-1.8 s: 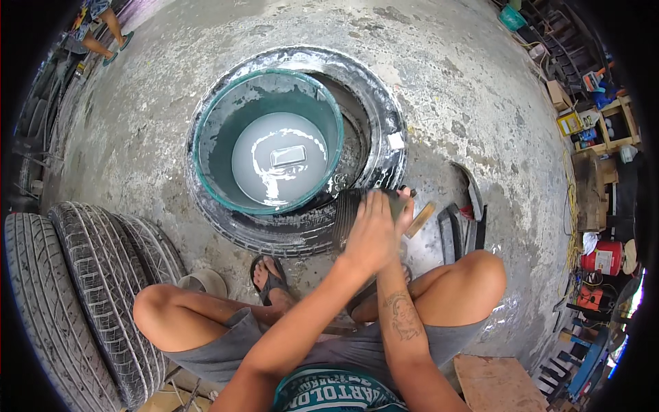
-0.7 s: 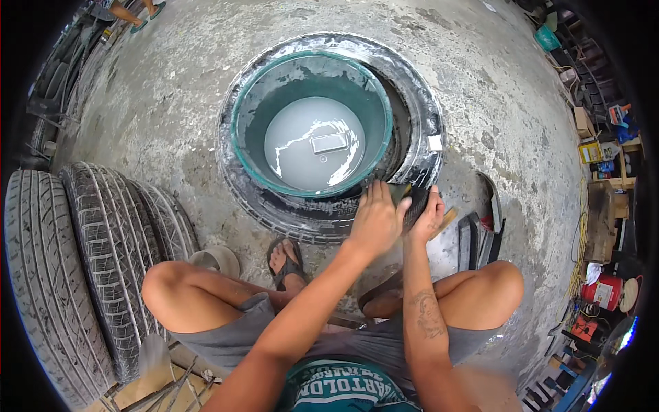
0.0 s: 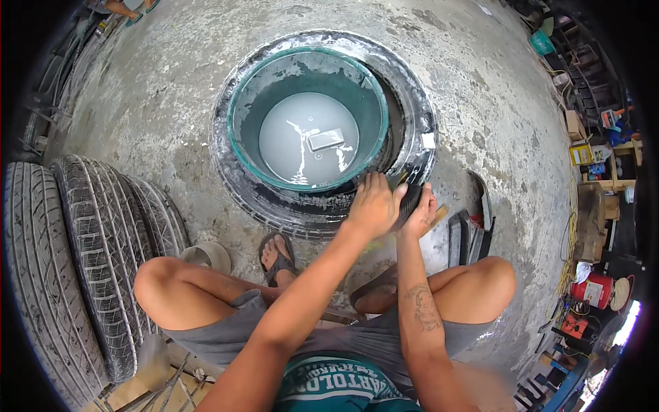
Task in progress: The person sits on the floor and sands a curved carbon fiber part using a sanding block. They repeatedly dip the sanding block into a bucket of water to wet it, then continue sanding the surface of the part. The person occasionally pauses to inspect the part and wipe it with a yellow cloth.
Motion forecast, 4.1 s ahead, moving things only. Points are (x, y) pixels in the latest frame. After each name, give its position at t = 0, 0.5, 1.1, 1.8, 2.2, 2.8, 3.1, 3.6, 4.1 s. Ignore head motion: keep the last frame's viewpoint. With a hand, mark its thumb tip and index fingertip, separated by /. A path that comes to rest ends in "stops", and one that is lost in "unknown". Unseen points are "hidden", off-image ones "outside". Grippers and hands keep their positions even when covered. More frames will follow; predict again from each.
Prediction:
gray and yellow sanding pad: (393, 182) (401, 213) (407, 217) (400, 189) (403, 204) (391, 196) (387, 190) (393, 230) (390, 185)
left hand: (402, 190)/(381, 177) (409, 223)/(389, 197) (413, 224)/(395, 206) (407, 198)/(390, 176) (411, 213)/(389, 188) (400, 218)/(376, 194) (397, 205)/(371, 185) (402, 240)/(380, 213) (400, 198)/(377, 180)

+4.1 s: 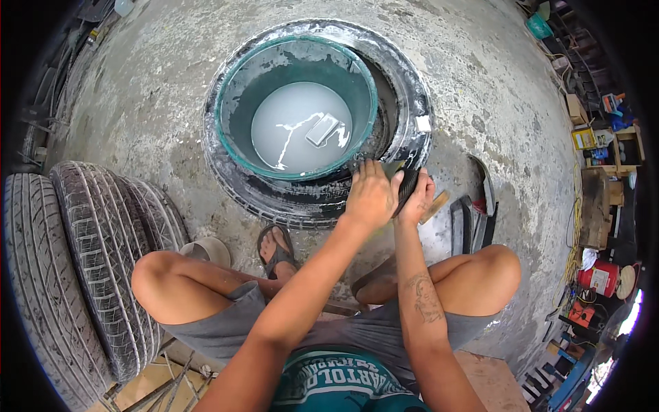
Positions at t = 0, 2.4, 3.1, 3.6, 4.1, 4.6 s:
curved black carbon fiber part: (405, 185) (398, 189) (372, 197) (375, 194) (384, 177) (380, 180)
gray and yellow sanding pad: (389, 170) (389, 171) (301, 147) (306, 83) (407, 200) (410, 200)
left hand: (400, 183)/(376, 165) (400, 174)/(383, 177) (320, 141)/(318, 145) (312, 89)/(316, 93) (389, 202)/(416, 178) (421, 211)/(423, 178)
right hand: (426, 171)/(418, 176) (429, 173)/(421, 178) (413, 181)/(408, 187) (421, 182)/(415, 182) (421, 178)/(419, 176) (421, 183)/(424, 180)

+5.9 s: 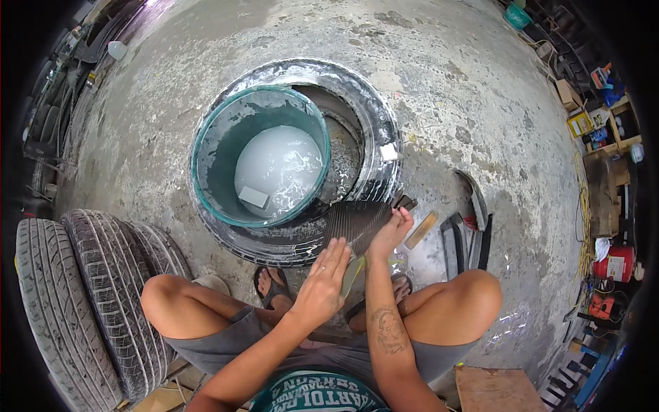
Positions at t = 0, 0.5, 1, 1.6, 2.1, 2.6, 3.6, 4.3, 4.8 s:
curved black carbon fiber part: (356, 224) (354, 218) (346, 207) (351, 211) (359, 216) (342, 218) (341, 221) (365, 215) (374, 215)
gray and yellow sanding pad: (351, 271) (364, 253) (372, 211) (371, 209) (374, 241) (379, 209) (391, 213) (350, 216) (322, 227)
left hand: (345, 278)/(349, 243) (356, 263)/(357, 229) (362, 218)/(367, 192) (370, 220)/(355, 200) (374, 251)/(361, 224) (378, 224)/(363, 199) (391, 226)/(373, 197) (355, 226)/(336, 204) (295, 214)/(320, 206)
right hand: (399, 213)/(401, 208) (395, 211)/(398, 207) (394, 207)/(396, 202) (394, 204)/(395, 201) (400, 208)/(401, 206) (389, 207)/(392, 204) (391, 200)/(393, 202) (385, 192)/(385, 196) (405, 190)/(410, 192)

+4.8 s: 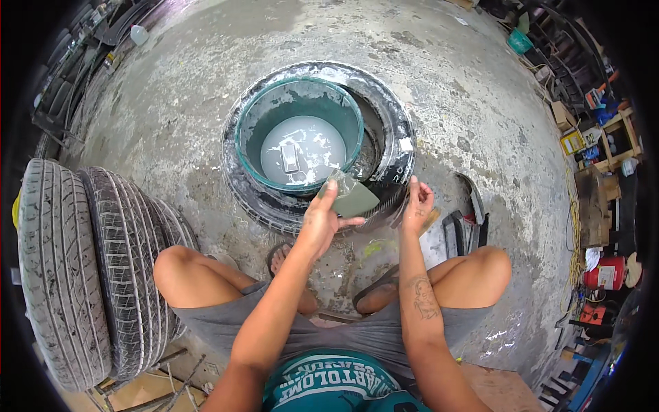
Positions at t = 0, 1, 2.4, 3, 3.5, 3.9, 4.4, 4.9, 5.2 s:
curved black carbon fiber part: (385, 202) (381, 194) (356, 209) (370, 207) (381, 205) (377, 201) (378, 201) (370, 201) (366, 204)
gray and yellow sanding pad: (351, 196) (357, 221) (394, 217) (366, 232) (372, 192) (377, 194) (380, 205) (387, 209) (388, 209)
left hand: (331, 180)/(349, 180) (362, 229)/(360, 226) (387, 224)/(386, 193) (374, 237)/(360, 211) (376, 194)/(363, 181) (382, 199)/(365, 182) (381, 207)/(367, 189) (389, 214)/(377, 195) (388, 218)/(376, 196)
right hand: (413, 179)/(417, 183) (364, 225)/(365, 216) (414, 210)/(394, 196) (399, 188)/(401, 189) stops

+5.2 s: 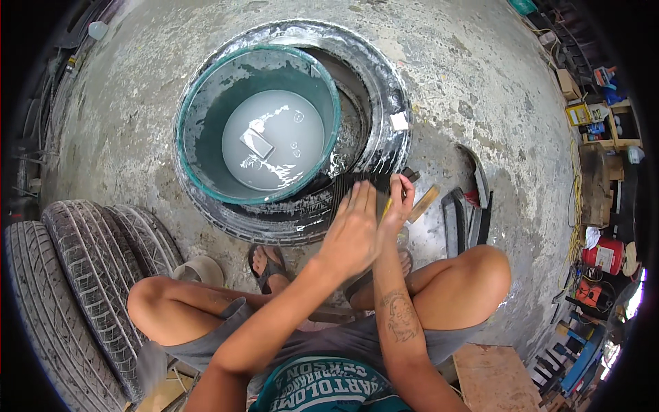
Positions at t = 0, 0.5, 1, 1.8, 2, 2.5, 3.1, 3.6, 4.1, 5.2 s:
curved black carbon fiber part: (357, 191) (362, 185) (345, 190) (356, 189) (349, 191) (358, 192) (361, 186) (371, 188) stops
gray and yellow sanding pad: (383, 206) (386, 184) (383, 187) (385, 214) (399, 190) (394, 222) (378, 215) (362, 207) (351, 180) (368, 209)
left hand: (383, 219)/(369, 189) (387, 198)/(371, 173) (382, 202)/(368, 175) (391, 227)/(376, 198) (402, 209)/(389, 179) (401, 230)/(383, 198) (384, 227)/(365, 193) (370, 217)/(347, 191) (361, 187)/(340, 172) (374, 210)/(350, 187)
right hand: (396, 177)/(399, 176) (394, 173)/(397, 171) (399, 175)/(387, 172) (404, 181)/(399, 179) (405, 189)/(406, 182) (410, 189)/(412, 185) (395, 173)/(399, 171) (398, 174)/(401, 171) (395, 170)/(397, 169) (399, 175)/(402, 172)

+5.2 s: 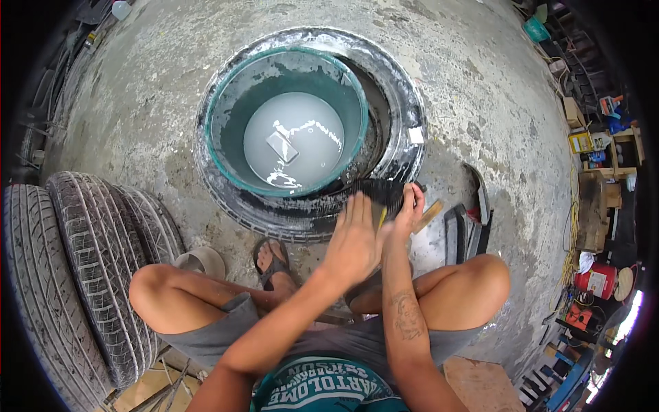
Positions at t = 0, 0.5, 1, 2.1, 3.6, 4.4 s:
curved black carbon fiber part: (382, 198) (387, 197) (378, 198) (362, 216) (376, 201) (382, 200)
gray and yellow sanding pad: (378, 215) (379, 183) (383, 217) (295, 127) (340, 217) (351, 196)
left hand: (383, 216)/(362, 193) (385, 198)/(364, 178) (387, 213)/(370, 191) (302, 137)/(294, 134) (360, 237)/(353, 220) (366, 214)/(360, 196)

